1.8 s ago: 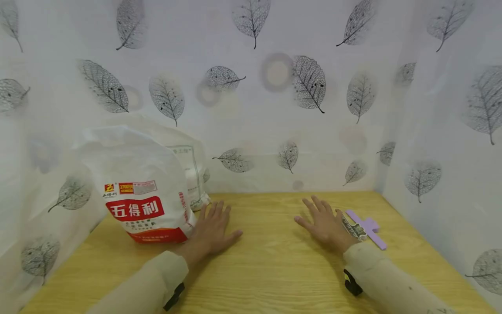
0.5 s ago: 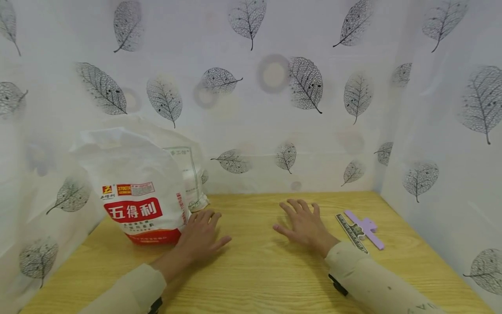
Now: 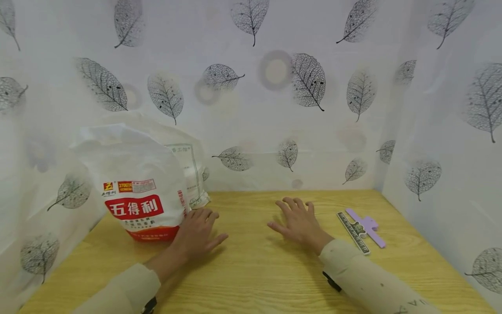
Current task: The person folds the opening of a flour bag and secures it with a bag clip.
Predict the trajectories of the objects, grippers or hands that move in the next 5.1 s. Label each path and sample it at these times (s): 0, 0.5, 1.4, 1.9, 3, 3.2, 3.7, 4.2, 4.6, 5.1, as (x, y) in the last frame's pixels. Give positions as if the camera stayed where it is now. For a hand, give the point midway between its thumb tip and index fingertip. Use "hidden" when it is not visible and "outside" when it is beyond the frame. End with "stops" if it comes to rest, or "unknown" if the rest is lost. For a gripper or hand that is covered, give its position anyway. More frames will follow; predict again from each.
left hand: (222, 227) (215, 233) (198, 234) (186, 233) (168, 227) (162, 226) (150, 225) (135, 227) (130, 230) (123, 226)
right hand: (271, 214) (266, 213) (250, 217) (245, 218) (234, 220) (229, 221) (220, 223) (211, 226) (204, 228) (196, 229)

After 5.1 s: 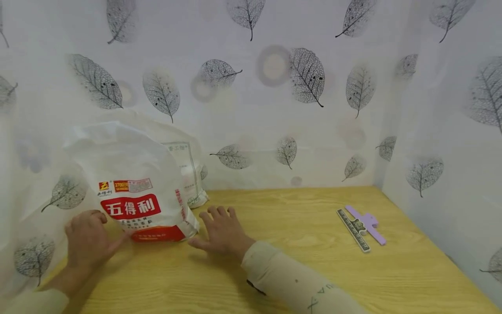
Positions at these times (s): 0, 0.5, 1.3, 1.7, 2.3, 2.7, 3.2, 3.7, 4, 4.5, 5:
white and red flour bag: (136, 184) (136, 184) (136, 183) (139, 185) (143, 185) (146, 185) (152, 186) (157, 186) (160, 185) (168, 184) (177, 183)
left hand: (120, 227) (128, 222) (135, 223) (135, 225) (142, 227) (146, 227) (154, 226) (158, 225) (161, 225) (166, 225) (173, 224)
right hand: (194, 229) (187, 229) (182, 226) (184, 226) (186, 226) (189, 226) (196, 227) (201, 229) (204, 229) (211, 230) (219, 227)

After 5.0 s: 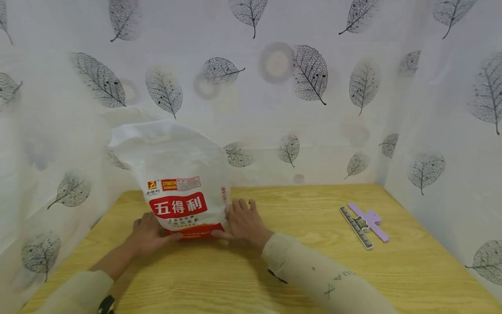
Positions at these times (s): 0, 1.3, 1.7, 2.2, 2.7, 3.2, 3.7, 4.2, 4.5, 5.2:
white and red flour bag: (180, 181) (197, 179) (200, 179) (206, 179) (212, 178) (218, 179) (224, 179) (232, 179) (236, 178) (249, 178)
left hand: (177, 221) (191, 219) (193, 219) (199, 218) (203, 217) (206, 215) (213, 214) (220, 215) (223, 216) (233, 217)
right hand: (222, 225) (236, 221) (239, 221) (244, 220) (247, 218) (254, 219) (259, 217) (265, 216) (268, 216) (278, 216)

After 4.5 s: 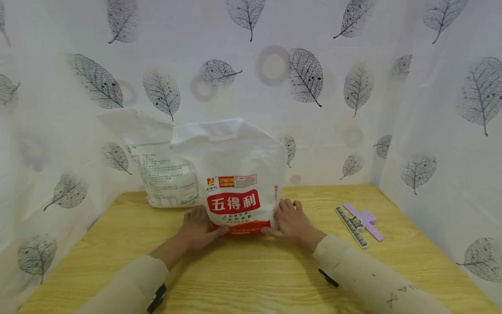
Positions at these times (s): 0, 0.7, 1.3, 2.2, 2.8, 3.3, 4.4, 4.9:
white and red flour bag: (234, 179) (246, 179) (255, 178) (256, 178) (256, 178) (256, 178) (256, 182) (255, 182)
left hand: (220, 217) (230, 218) (237, 218) (229, 198) (210, 165) (211, 122) (229, 130) (242, 141)
right hand: (265, 216) (275, 216) (282, 217) (290, 191) (297, 165) (298, 154) (297, 159) (295, 160)

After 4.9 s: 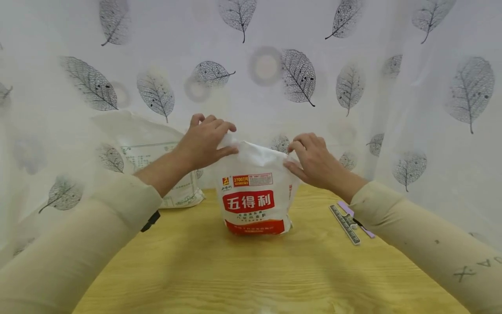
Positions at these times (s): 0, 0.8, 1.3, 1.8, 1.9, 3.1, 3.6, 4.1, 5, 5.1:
metal bag clip: (346, 223) (346, 223) (346, 223) (346, 223) (346, 223) (341, 226) (331, 196) (323, 164) (310, 168) (305, 167)
left hand: (235, 142) (232, 144) (233, 143) (233, 144) (232, 144) (249, 149) stops
right hand: (288, 160) (297, 166) (324, 170) (345, 193) (347, 198) (339, 219) (334, 198) (330, 164) (314, 165) (307, 164)

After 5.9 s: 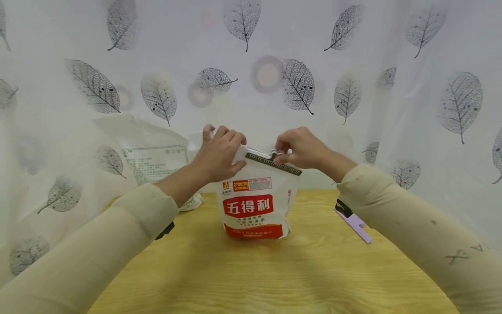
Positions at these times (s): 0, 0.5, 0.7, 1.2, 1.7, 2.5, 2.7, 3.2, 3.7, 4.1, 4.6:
left hand: (245, 153) (228, 143) (217, 141) (197, 149) (204, 173) (221, 199) (228, 207) (232, 216) (231, 216) (231, 214) (233, 212)
right hand: (276, 159) (279, 159) (286, 164) (297, 181) (294, 201) (280, 217) (276, 217) (271, 218) (274, 218) (276, 215) (277, 213)

